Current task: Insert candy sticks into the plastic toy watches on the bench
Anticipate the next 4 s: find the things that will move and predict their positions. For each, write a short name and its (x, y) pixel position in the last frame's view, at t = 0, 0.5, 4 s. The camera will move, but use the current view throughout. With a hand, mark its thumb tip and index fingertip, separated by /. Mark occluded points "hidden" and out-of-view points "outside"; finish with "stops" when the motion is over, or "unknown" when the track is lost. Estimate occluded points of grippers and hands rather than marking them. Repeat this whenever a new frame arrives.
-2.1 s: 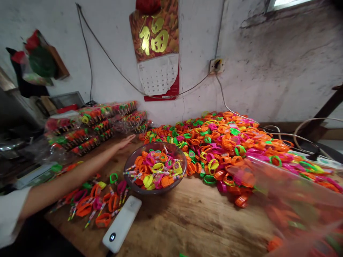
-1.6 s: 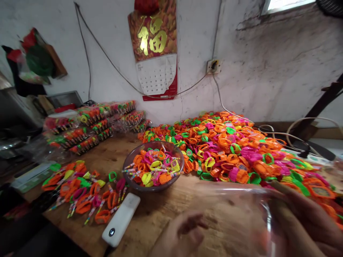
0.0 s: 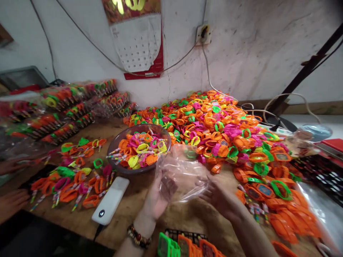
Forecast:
clear plastic bag: (181, 175) (191, 203) outside
black rack filled with toy watches: (188, 245) (188, 245) outside
left hand: (164, 171)/(167, 172) (159, 204)/(162, 204) outside
right hand: (207, 175)/(205, 175) (212, 211)/(209, 230) unknown

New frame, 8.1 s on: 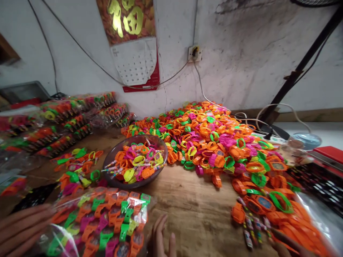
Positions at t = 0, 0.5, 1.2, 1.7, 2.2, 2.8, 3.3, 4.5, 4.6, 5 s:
pink toy watch: hidden hidden (171, 190) (148, 205) (191, 211) (176, 214) (164, 212) (140, 173) (133, 172) hidden
yellow toy watch: hidden hidden (209, 176) (220, 209) stops
striped candy stick: hidden hidden hidden hidden (260, 229) (250, 224) (180, 218) hidden hidden hidden
left hand: (169, 229)/(165, 217) (199, 206)/(202, 197) (207, 186)/(210, 187) (150, 209)/(149, 200) (196, 218)/(192, 217) (181, 215)/(171, 202) (165, 212)/(160, 199) (158, 177)/(145, 169) (168, 178)/(160, 167) (212, 176)/(210, 178)

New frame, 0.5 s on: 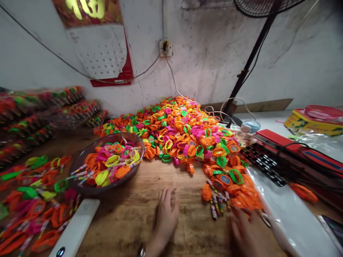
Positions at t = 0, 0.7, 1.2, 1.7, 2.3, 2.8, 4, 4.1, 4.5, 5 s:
pink toy watch: hidden (148, 188) (125, 209) (167, 205) (149, 212) (136, 212) (110, 178) (101, 178) hidden hidden
pink toy watch: hidden hidden (179, 168) (179, 168) (179, 168) (179, 168) (179, 168) (179, 168) (181, 164) (167, 177)
yellow toy watch: hidden (183, 169) (191, 196) stops
orange toy watch: hidden (235, 228) (247, 237) stops
striped candy stick: hidden hidden hidden (222, 205) (214, 203) (150, 215) hidden hidden hidden hidden
left hand: (174, 198)/(177, 189) (181, 178)/(184, 178) (127, 212)/(126, 204) (170, 210)/(167, 210) (151, 212)/(144, 201) (134, 213)/(132, 201) (130, 179)/(116, 172) (142, 177)/(133, 168) (185, 168)/(184, 170) (170, 179)/(163, 171)
right hand: (235, 215)/(231, 208) (239, 214)/(235, 206) (212, 224)/(207, 213) (226, 207)/(219, 201) (212, 196)/(211, 192) (152, 222)/(147, 209) (176, 206)/(184, 184) (198, 200)/(201, 185) (210, 197)/(208, 190) (206, 192)/(205, 187)

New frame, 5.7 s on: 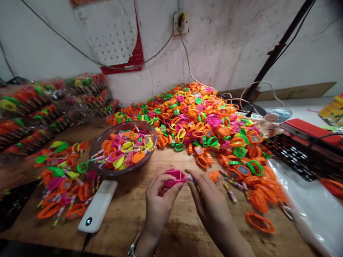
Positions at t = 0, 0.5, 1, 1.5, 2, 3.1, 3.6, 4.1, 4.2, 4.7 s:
pink toy watch: (175, 178) (172, 183) (127, 148) hidden hidden hidden hidden hidden hidden hidden
green toy watch: (180, 148) (180, 148) (180, 148) (175, 143) (185, 161) (182, 181) (135, 149) (123, 195) stops
yellow toy watch: (205, 182) (205, 182) (205, 182) (205, 182) (205, 182) (205, 182) (205, 182) (209, 174) (205, 172) (193, 174)
striped candy stick: (189, 178) (182, 185) hidden hidden hidden hidden hidden hidden hidden hidden
striped candy stick: hidden hidden hidden hidden (206, 174) (194, 182) (162, 195) (125, 210) (117, 213) (117, 213)
striped candy stick: hidden hidden hidden hidden hidden hidden hidden (224, 173) (223, 172) (216, 180)
left hand: (180, 183)/(176, 181) (177, 186)/(177, 184) (152, 158)/(144, 148) (187, 150)/(190, 149) (184, 157)/(180, 160) (191, 181)/(186, 172) (158, 155)/(136, 144) (209, 180)/(208, 178) (207, 177)/(202, 172) (196, 173)/(189, 165)
right hand: (189, 183)/(185, 173) (183, 186)/(185, 186) (200, 184)/(206, 165) (233, 186)/(228, 181) (209, 176)/(203, 168) (193, 184)/(199, 188) (197, 186)/(207, 164) (232, 178)/(228, 173) (230, 178)/(225, 174) (217, 183)/(214, 181)

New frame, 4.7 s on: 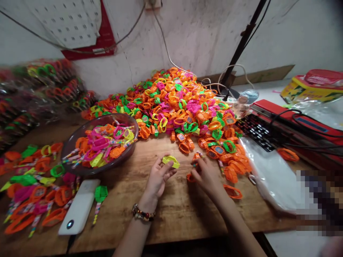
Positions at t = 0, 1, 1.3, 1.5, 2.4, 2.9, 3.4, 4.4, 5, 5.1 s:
green toy watch: (101, 193) (101, 193) (101, 193) (101, 193) (101, 193) (101, 193) (101, 193) (101, 193) (123, 181) (124, 175)
yellow toy watch: (171, 162) (169, 176) (169, 175) (173, 177) (172, 196) (171, 192) (173, 191) (168, 196) (115, 132) (113, 122)
striped candy stick: (195, 164) (180, 172) (180, 172) (183, 172) (181, 197) (179, 195) (180, 188) (175, 198) (132, 137) (125, 126)
left hand: (175, 161)/(170, 154) (177, 177)/(176, 164) (177, 177)/(176, 164) (180, 180)/(179, 167) (179, 193)/(182, 187) (177, 189)/(180, 184) (177, 189)/(179, 184) (173, 193)/(173, 179) (123, 180)/(126, 175) (125, 172)/(124, 169)
right hand: (195, 167)/(193, 165) (189, 178)/(178, 167) (190, 179)/(180, 169) (191, 180)/(181, 170) (181, 193)/(186, 196) (182, 191)/(188, 195) (179, 191)/(185, 191) (177, 197)/(182, 204) (124, 162)/(119, 134) (127, 164)/(117, 142)

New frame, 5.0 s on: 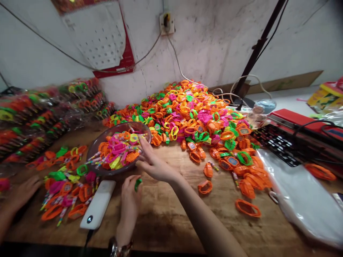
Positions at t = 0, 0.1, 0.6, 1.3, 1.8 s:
yellow toy watch: (134, 138) (133, 131) hidden hidden hidden
striped candy stick: (148, 143) (142, 134) hidden hidden hidden
translucent bowl of toy watches: (119, 149) (119, 149) (119, 149) (110, 145) (107, 149)
left hand: (137, 183)/(140, 178) (140, 175)/(140, 172) (156, 167)/(155, 163) (118, 143)/(128, 143) (112, 134)/(113, 131)
right hand: (141, 165)/(138, 140) (143, 168)/(135, 147) (178, 187)/(174, 179) (190, 195)/(185, 191) (204, 198)/(195, 192)

